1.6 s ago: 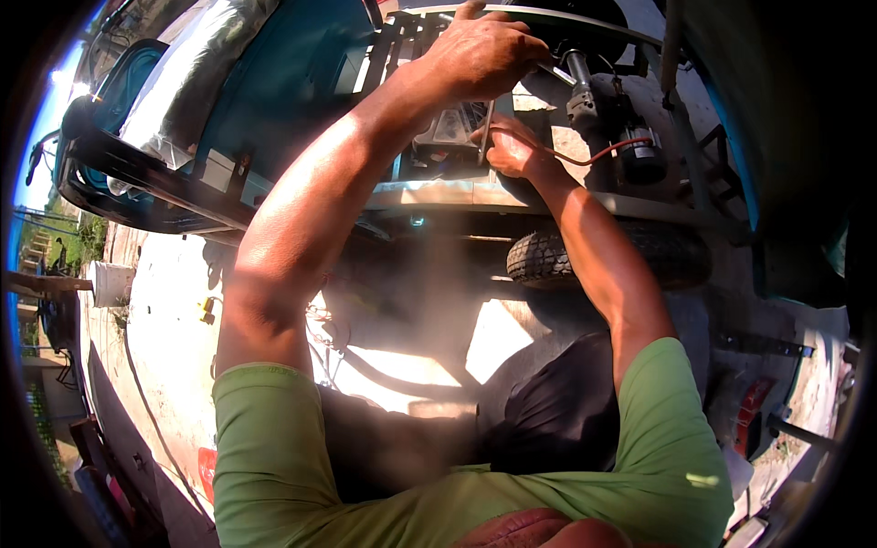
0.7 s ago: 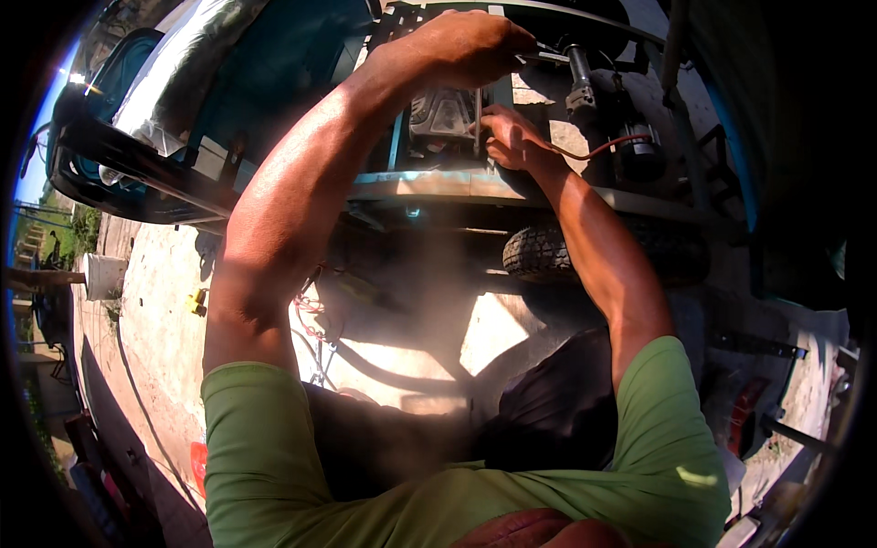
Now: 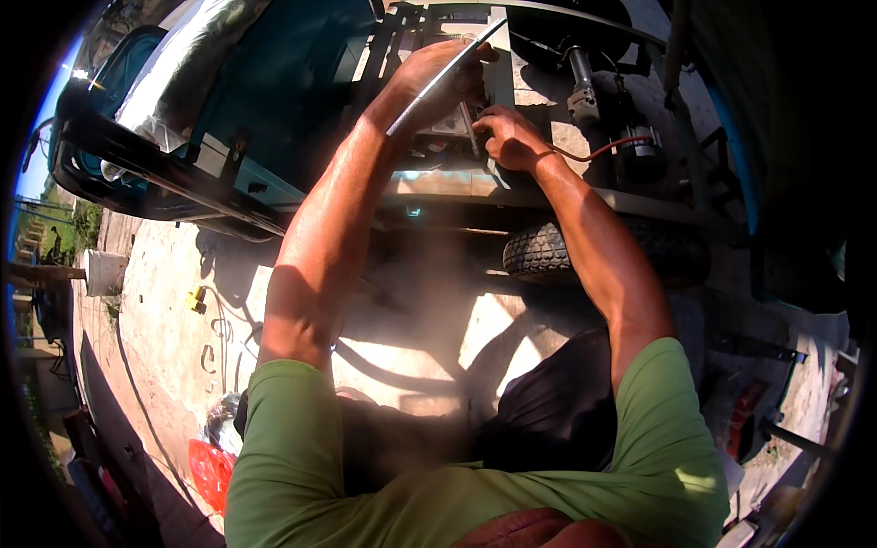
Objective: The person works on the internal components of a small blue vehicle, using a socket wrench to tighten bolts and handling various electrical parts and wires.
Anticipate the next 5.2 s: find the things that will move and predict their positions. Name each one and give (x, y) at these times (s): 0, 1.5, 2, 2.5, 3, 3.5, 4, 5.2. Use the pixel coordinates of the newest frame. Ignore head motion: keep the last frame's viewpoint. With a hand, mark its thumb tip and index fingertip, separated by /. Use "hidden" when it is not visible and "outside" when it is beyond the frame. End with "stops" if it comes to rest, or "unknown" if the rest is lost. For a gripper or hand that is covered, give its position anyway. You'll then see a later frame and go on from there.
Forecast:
silver T-handle socket wrench: (462, 99) (471, 86) (478, 84) (457, 83) (475, 86) (461, 83) (461, 85) (442, 86)
left hand: (478, 38)/(491, 53) (510, 55)/(503, 59) (504, 45)/(500, 32) (473, 26)/(475, 37) (498, 54)/(489, 29) (463, 51)/(477, 38) (480, 51)/(486, 58) (404, 41)/(445, 44)
right hand: (491, 142)/(476, 128) (488, 142)/(476, 128) (485, 139)/(476, 130) (488, 145)/(476, 131) (491, 146)/(469, 124) (463, 120)/(461, 110) (449, 124)/(443, 104) (447, 122)/(439, 98)

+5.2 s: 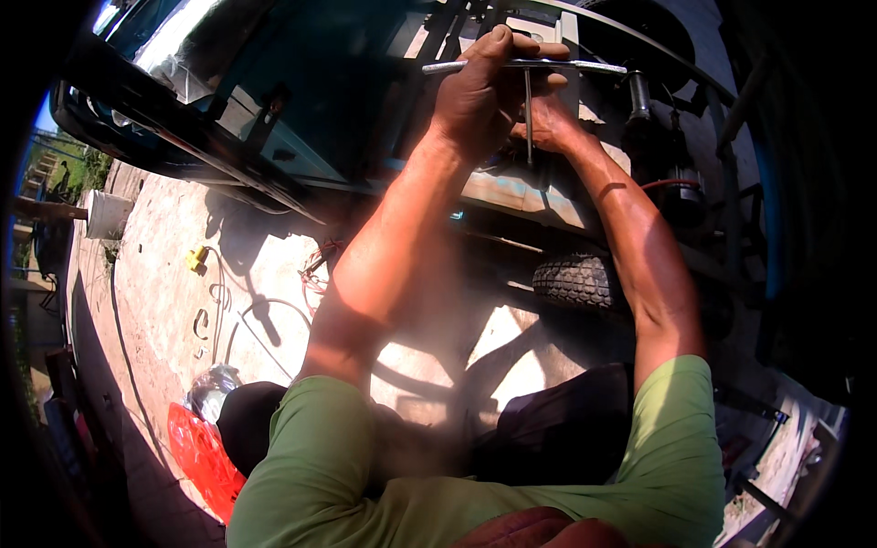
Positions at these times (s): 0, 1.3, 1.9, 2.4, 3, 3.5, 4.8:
silver T-handle socket wrench: (528, 90) (353, 290) (313, 343) (301, 365) (299, 376) (285, 366) (244, 306)
left hand: (498, 29)/(540, 45) (404, 203)/(403, 271) (319, 325)/(318, 346) (308, 344)/(306, 358) (313, 361)/(309, 370) (298, 348)/(293, 360) (148, 319)/(190, 343)
right hand: (503, 123)/(499, 96) (505, 124)/(504, 95) (436, 329)/(429, 322) (468, 250)/(469, 243) (475, 247)/(478, 238) (402, 288)/(406, 288) (377, 208)/(374, 213)

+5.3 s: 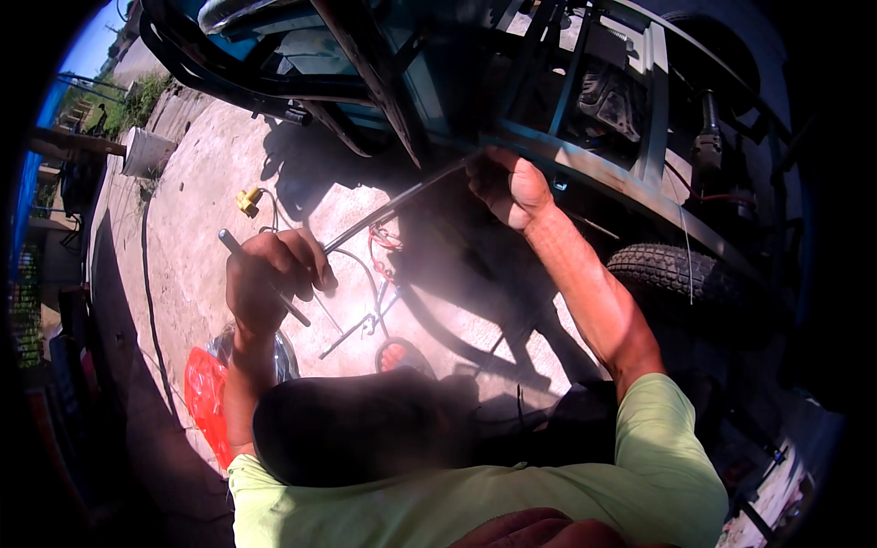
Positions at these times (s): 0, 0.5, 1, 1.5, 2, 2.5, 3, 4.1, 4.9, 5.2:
silver T-handle socket wrench: (343, 237) (347, 213) (574, 56) (589, 51) (587, 61) (582, 64) (588, 53) (603, 43) (602, 50) (598, 58)
left hand: (240, 252)/(281, 278) (222, 205)/(270, 249) outside outside/(610, 1) outside/(603, 13) outside/(589, 25) outside/(597, 30) outside/(617, 17) (617, 5)/(622, 19) (610, 14)/(611, 13)
right hand: (491, 145)/(483, 149) (508, 131)/(497, 123) (571, 103)/(564, 95) (577, 124)/(572, 120) (577, 130)/(573, 119) (576, 131)/(577, 123) (585, 125)/(580, 111) (563, 84)/(571, 100) (565, 91)/(567, 96) (565, 96)/(567, 99)

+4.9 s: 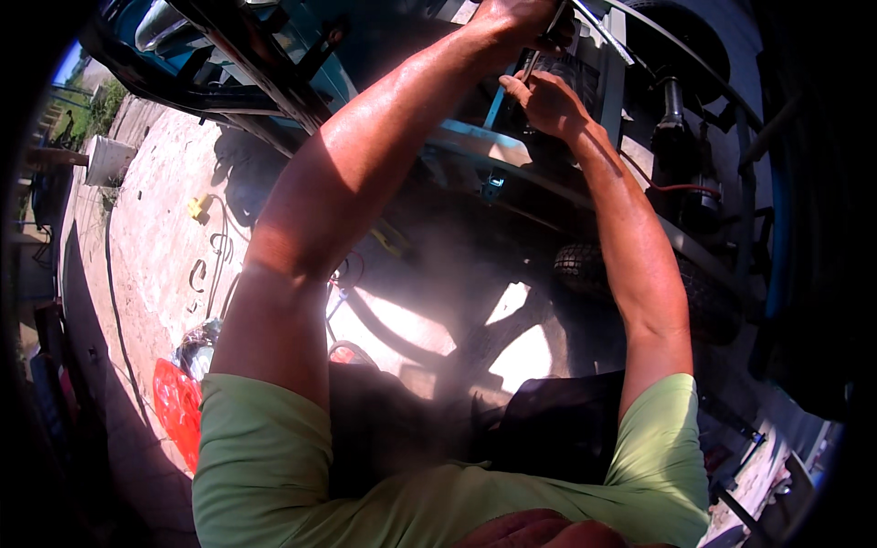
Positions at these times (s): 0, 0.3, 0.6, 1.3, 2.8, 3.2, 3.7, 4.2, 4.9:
silver T-handle socket wrench: (545, 36) (541, 44) (541, 50) (549, 45) (520, 35) (512, 50) (549, 30) (515, 52) (527, 48)
left hand: outside/(568, 1) outside (572, 22)/(563, 36) (597, 9)/(589, 6) outside/(557, 7) (540, 16)/(544, 11) outside (569, 36)/(561, 37) outside/(566, 1)
right hand: (506, 80)/(510, 86) (505, 86)/(510, 89) (514, 97)/(515, 83) (556, 90)/(554, 82) (539, 124)/(551, 81) (542, 128)/(552, 80) (539, 126)/(552, 81) (532, 127)/(545, 80) (530, 125)/(545, 81)

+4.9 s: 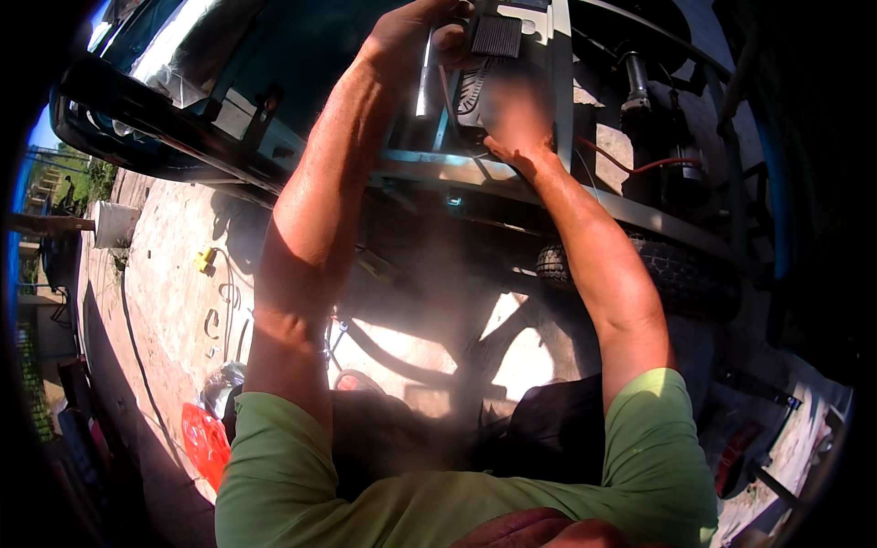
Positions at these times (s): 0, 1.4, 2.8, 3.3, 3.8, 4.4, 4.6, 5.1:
silver T-handle socket wrench: (440, 68) (463, 42) (443, 36) (447, 45) (437, 47) (431, 53) (426, 54) (427, 59)
left hand: outside/(463, 10) (495, 26)/(493, 19) (469, 6)/(463, 2) outside outside/(445, 8) (434, 1)/(443, 13) (448, 8)/(448, 25) (461, 23)/(449, 38)

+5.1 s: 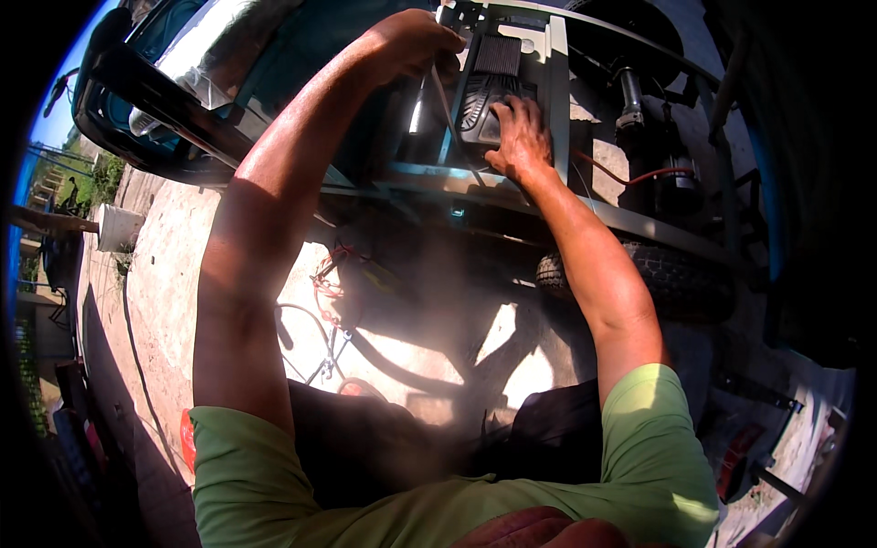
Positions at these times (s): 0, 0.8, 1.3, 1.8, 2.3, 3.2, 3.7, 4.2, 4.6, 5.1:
silver T-handle socket wrench: (434, 77) (414, 78) (409, 97) (414, 92) (420, 106) (376, 153) (306, 330) (289, 374) (311, 398) (325, 394)
left hand: (466, 43)/(454, 57) (458, 48)/(435, 49) (439, 46)/(411, 52) (438, 41)/(424, 39) (459, 56)/(447, 70) (391, 76)/(393, 113) (320, 335)/(315, 346) (299, 371)/(293, 382) (322, 385)/(318, 392) (334, 387)/(331, 391)
right hand: (494, 152)/(498, 105) (491, 152)/(493, 107) (492, 154)/(494, 107) (490, 152)/(494, 106) (487, 154)/(490, 107) (491, 133)/(499, 110) (445, 312)/(447, 301) (512, 261)/(514, 254) (526, 246)/(525, 237) (528, 265)/(530, 258)

